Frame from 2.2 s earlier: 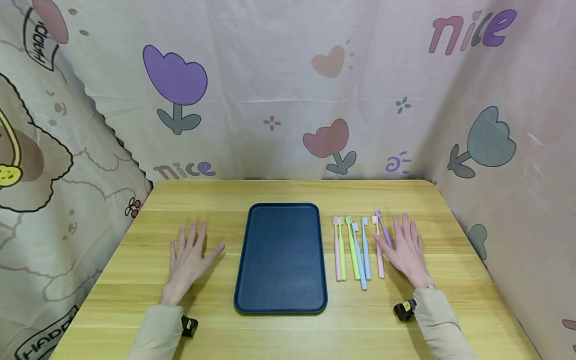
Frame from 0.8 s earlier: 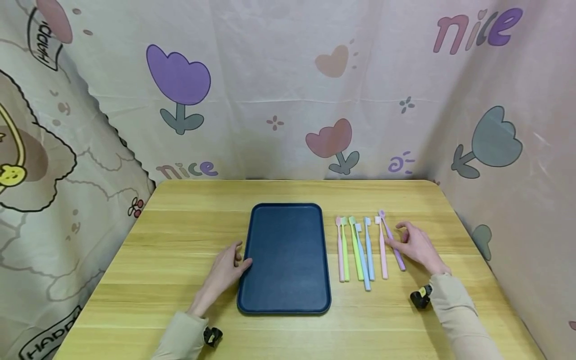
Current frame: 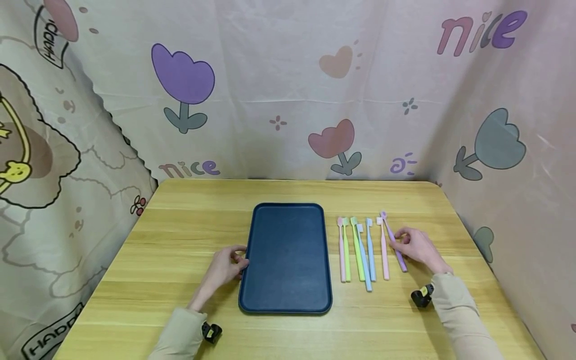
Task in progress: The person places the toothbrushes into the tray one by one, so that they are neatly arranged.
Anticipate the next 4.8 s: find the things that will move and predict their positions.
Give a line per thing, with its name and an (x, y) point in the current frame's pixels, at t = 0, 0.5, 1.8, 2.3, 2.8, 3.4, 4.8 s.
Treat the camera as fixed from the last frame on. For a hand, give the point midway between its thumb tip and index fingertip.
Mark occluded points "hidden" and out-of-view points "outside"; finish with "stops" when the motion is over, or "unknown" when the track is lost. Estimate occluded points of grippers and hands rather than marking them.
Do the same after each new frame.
purple toothbrush: (394, 241) (396, 237) (339, 239) (313, 243) (295, 245) (280, 247) (268, 250)
right hand: (390, 243) (392, 240) (333, 241) (306, 246) (288, 249) (272, 251) (261, 251)

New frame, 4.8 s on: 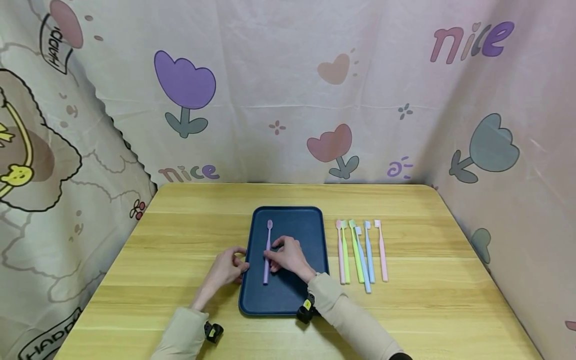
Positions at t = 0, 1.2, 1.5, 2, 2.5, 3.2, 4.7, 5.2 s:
right hand: (261, 253) (258, 255) (257, 254) (256, 255) (256, 255) (293, 249) (381, 249) (381, 250)

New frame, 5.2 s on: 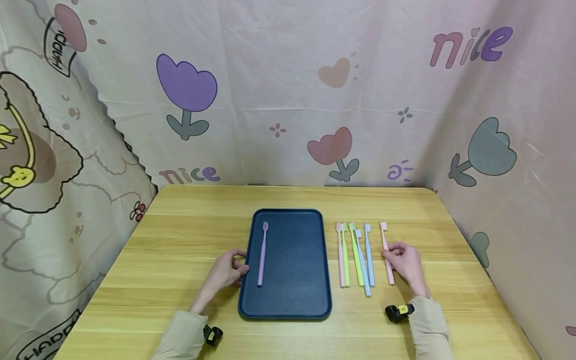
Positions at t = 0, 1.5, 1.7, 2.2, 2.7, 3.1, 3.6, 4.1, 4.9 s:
pink toothbrush: (387, 253) (379, 246) (374, 245) (360, 242) (338, 244) (322, 246) (307, 247) (297, 248) (281, 250)
right hand: (381, 252) (374, 246) (370, 245) (355, 245) (332, 246) (315, 249) (300, 252) (290, 254) (274, 256)

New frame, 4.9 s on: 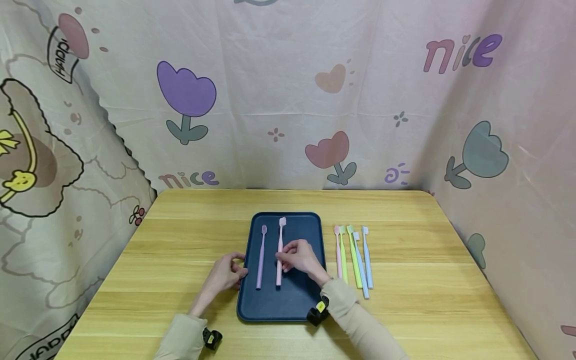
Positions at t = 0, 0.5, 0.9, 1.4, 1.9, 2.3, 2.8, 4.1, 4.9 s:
pink toothbrush: (280, 252) (274, 253) (274, 255) (272, 257) stops
right hand: (272, 258) (267, 259) (266, 260) (265, 260) (265, 261) (264, 261) (262, 262) (264, 260) (301, 257)

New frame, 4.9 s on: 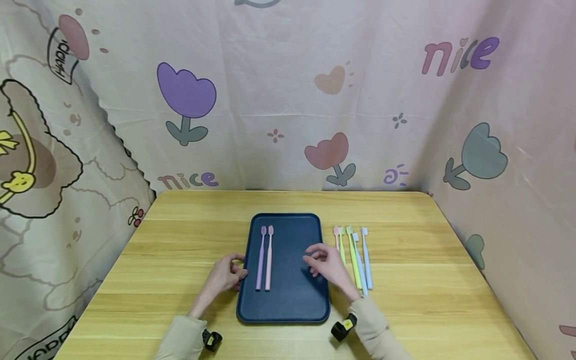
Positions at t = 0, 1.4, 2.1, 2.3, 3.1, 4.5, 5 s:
light blue toothbrush: (367, 258) (369, 257) (367, 257) (367, 257) (370, 255) (350, 248) (335, 251)
right hand: (301, 258) (364, 258) (363, 260) (362, 260) (365, 259) (345, 255) (329, 260)

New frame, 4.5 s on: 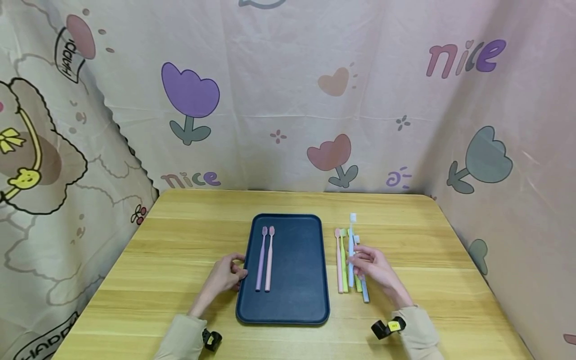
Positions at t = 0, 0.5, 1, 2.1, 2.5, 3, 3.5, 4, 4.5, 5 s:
light blue toothbrush: (351, 250) (335, 253) (317, 253) (292, 254) (287, 254) (283, 255) (281, 258) stops
right hand: (346, 257) (329, 262) (311, 262) (285, 262) (280, 262) (276, 263) stops

